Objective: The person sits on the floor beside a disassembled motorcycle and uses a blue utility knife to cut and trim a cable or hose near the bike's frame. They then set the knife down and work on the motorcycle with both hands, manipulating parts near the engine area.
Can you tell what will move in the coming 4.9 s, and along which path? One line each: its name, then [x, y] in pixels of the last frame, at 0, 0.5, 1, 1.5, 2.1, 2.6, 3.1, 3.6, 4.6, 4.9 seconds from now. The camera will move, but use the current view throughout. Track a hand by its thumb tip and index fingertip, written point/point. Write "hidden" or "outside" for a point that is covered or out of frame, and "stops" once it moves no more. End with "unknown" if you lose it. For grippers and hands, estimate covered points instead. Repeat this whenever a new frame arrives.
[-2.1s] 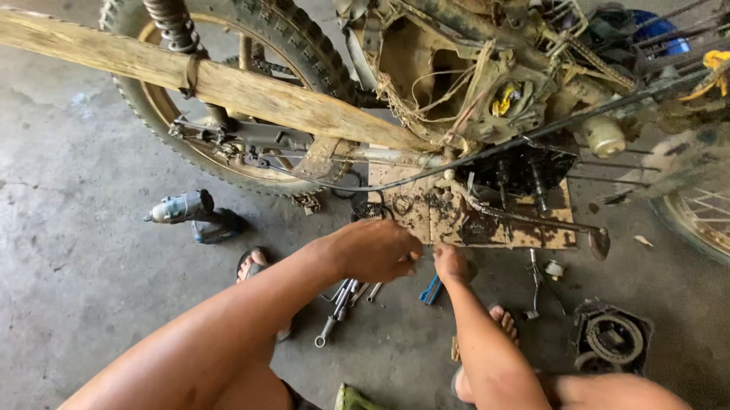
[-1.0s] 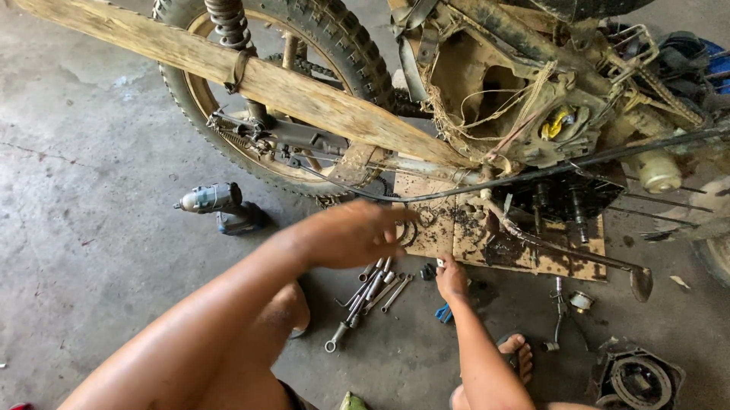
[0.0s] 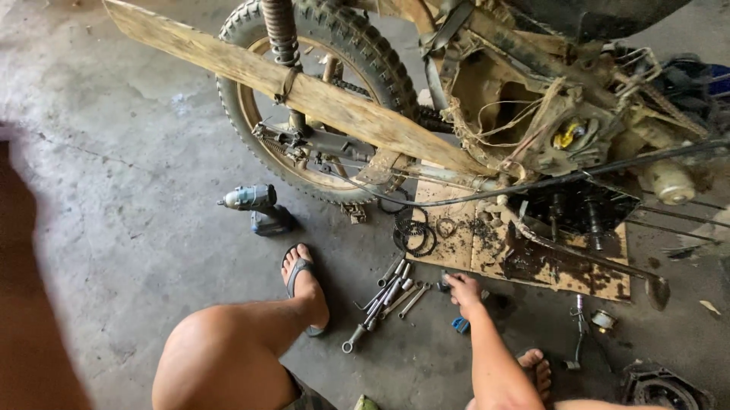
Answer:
blue utility knife: [462, 323] [462, 323] [462, 323] [465, 319] [405, 270] [448, 234] [450, 230] [459, 217] [491, 205] [502, 208]
left hand: [109, 176]/[135, 149] [394, 268]/[406, 240] [410, 243]/[410, 223] [404, 251]/[423, 236] [401, 243]/[412, 235] [411, 234]/[424, 217] [430, 238]/[435, 237] [439, 231]/[431, 258] [447, 229]/[441, 236] [441, 223]/[445, 225]
right hand: [446, 276]/[446, 276] [426, 251]/[422, 247] [420, 241]/[416, 247] [462, 311]/[478, 327] [404, 274]/[406, 265] [445, 235]/[440, 230] [453, 223]/[452, 229] [462, 207]/[460, 220] [523, 197]/[490, 189] [539, 201]/[506, 186]

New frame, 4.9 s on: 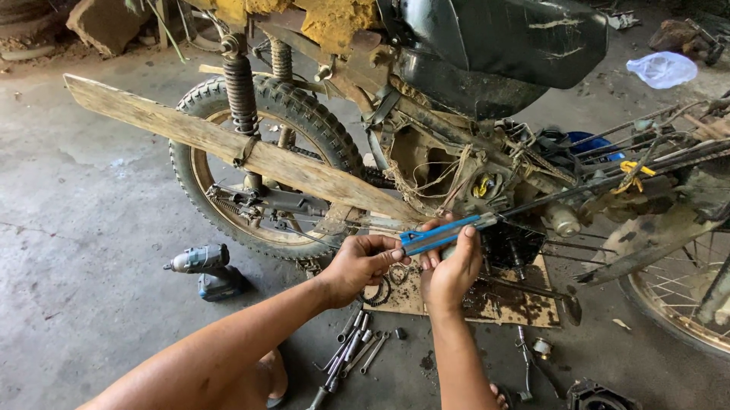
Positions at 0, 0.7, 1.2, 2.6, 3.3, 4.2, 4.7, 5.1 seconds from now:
blue utility knife: [445, 235] [444, 239] [443, 242] [445, 240] [445, 242] [433, 261] [431, 260] [436, 256]
left hand: [401, 251]/[404, 253] [399, 252]/[399, 256] [401, 257]/[402, 260] [398, 250]/[398, 251] [398, 251]/[400, 252] [414, 278]/[414, 264] [415, 274]/[416, 263] [391, 233]/[415, 251]
right hand: [471, 227]/[446, 218] [470, 232]/[454, 222] [475, 233]/[455, 226] [453, 239]/[451, 220] [453, 239]/[447, 226] [457, 233]/[436, 232] [450, 234]/[431, 242] [453, 234]/[435, 243]

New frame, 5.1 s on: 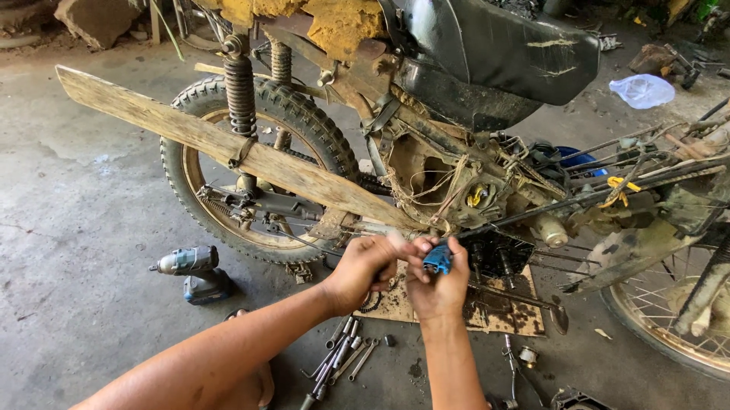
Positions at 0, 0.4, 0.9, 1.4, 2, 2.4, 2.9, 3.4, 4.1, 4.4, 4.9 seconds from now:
blue utility knife: [439, 257] [452, 259] [455, 252] [482, 253] [487, 252] [488, 253] [485, 251] [468, 250] [493, 255] [480, 256] [504, 257]
short dark blade piece: hidden hidden hidden [438, 271] [448, 266] [425, 271] [402, 345] [392, 376] [403, 380] stops
left hand: [393, 235]/[415, 253] [421, 270]/[420, 271] [421, 271]/[413, 284] [417, 273]/[414, 289] [413, 283]/[419, 291] [404, 276]/[404, 289] [396, 308]/[393, 320] [391, 380]/[380, 375] [440, 259]/[433, 280] [435, 280]/[428, 287] [417, 281]/[417, 286]
right hand: [451, 238]/[433, 245] [482, 235]/[463, 241] [472, 232]/[462, 233] [509, 235]/[490, 237] [513, 237]/[494, 239] [514, 236]/[498, 238] [508, 233]/[494, 233] [493, 231]/[474, 232] [525, 247]/[503, 246] [510, 244]/[486, 243] [534, 248]/[514, 247]

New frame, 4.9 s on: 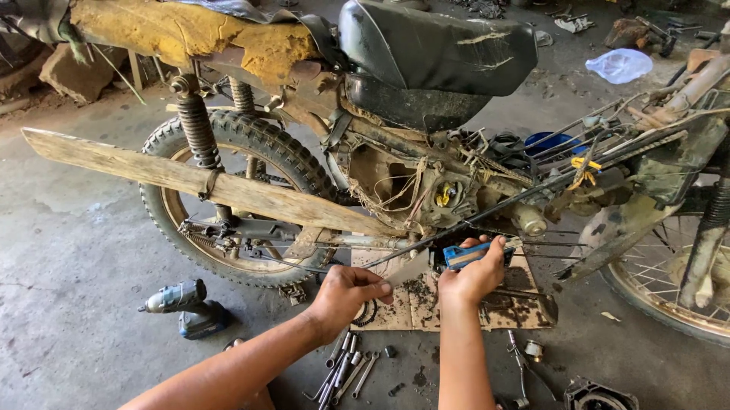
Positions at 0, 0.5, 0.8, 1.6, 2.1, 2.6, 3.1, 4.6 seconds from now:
blue utility knife: [477, 252] [420, 259] [421, 259] [447, 256] [446, 257] [432, 263] [411, 351] [381, 306]
long silver knife blade: [407, 270] [397, 247] [397, 252] [403, 275] [400, 271] [394, 244] [409, 275] [404, 256]
long silver knife blade: hidden hidden hidden hidden hidden [424, 244] [398, 343] hidden
left hand: [389, 287]/[391, 293] [381, 266]/[388, 266] [379, 272]/[385, 265] [386, 279]/[383, 286] [385, 276]/[382, 281] [376, 256]/[378, 257] [391, 280]/[389, 282] [386, 266]/[386, 269]
right hand: [504, 239]/[485, 241] [427, 236]/[416, 245] [416, 238]/[417, 238] [455, 237]/[454, 239] [456, 238]/[455, 239] [432, 246]/[433, 251] [409, 333]/[412, 340] [382, 289]/[377, 297]

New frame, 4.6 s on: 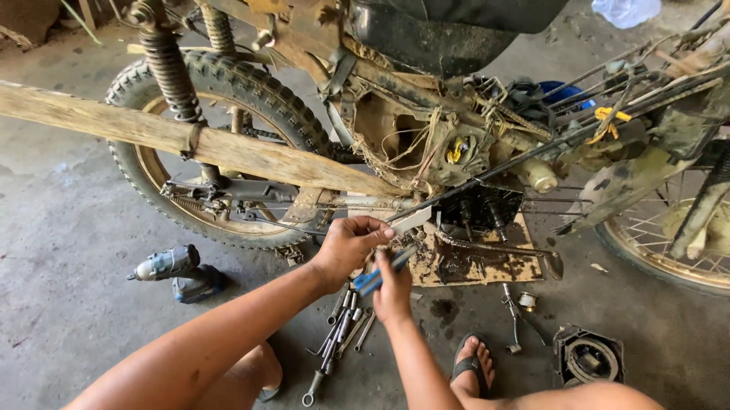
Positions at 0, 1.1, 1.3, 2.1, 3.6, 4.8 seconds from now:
blue utility knife: [382, 271] [403, 270] [403, 270] [417, 260] [435, 257] [437, 254]
long silver knife blade: [409, 221] [422, 229] [422, 229] [422, 229] [437, 224] [439, 221]
left hand: [392, 232]/[390, 235] [398, 242]/[400, 235] [397, 240]/[397, 238] [397, 241]/[395, 235] [401, 252]/[404, 241] [392, 244]/[405, 234]
right hand: [384, 254]/[378, 263] [409, 249]/[399, 241] [408, 248]/[405, 235] [409, 243]/[405, 239] [423, 238]/[427, 226] [420, 235]/[424, 223]

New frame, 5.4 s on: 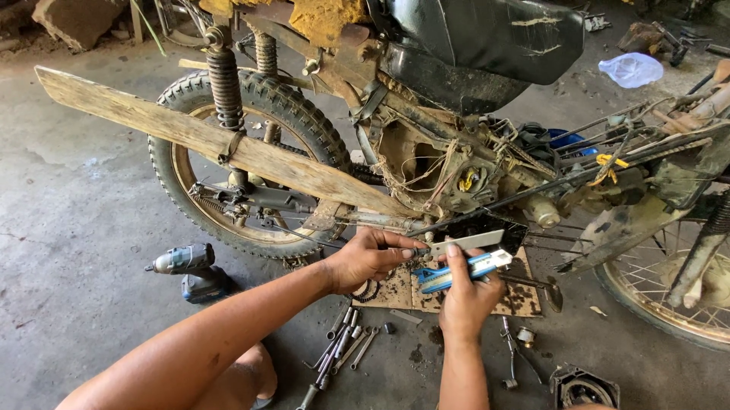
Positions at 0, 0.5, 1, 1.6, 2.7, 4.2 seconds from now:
blue utility knife: [463, 271] [456, 272] [456, 271] [453, 269] [441, 267] [500, 276]
long silver knife blade: [469, 241] [458, 243] [459, 241] [454, 238] [443, 238] [437, 275]
left hand: [410, 256]/[424, 250] [412, 257]/[423, 251] [413, 256]/[425, 248] [403, 249]/[421, 248] [412, 248]/[412, 244] [409, 275]/[407, 273]
right hand: [452, 250]/[454, 242] [443, 251]/[445, 242] [445, 250]/[449, 240] [440, 250]/[443, 244] [435, 250]/[437, 243] [539, 272]/[507, 256]

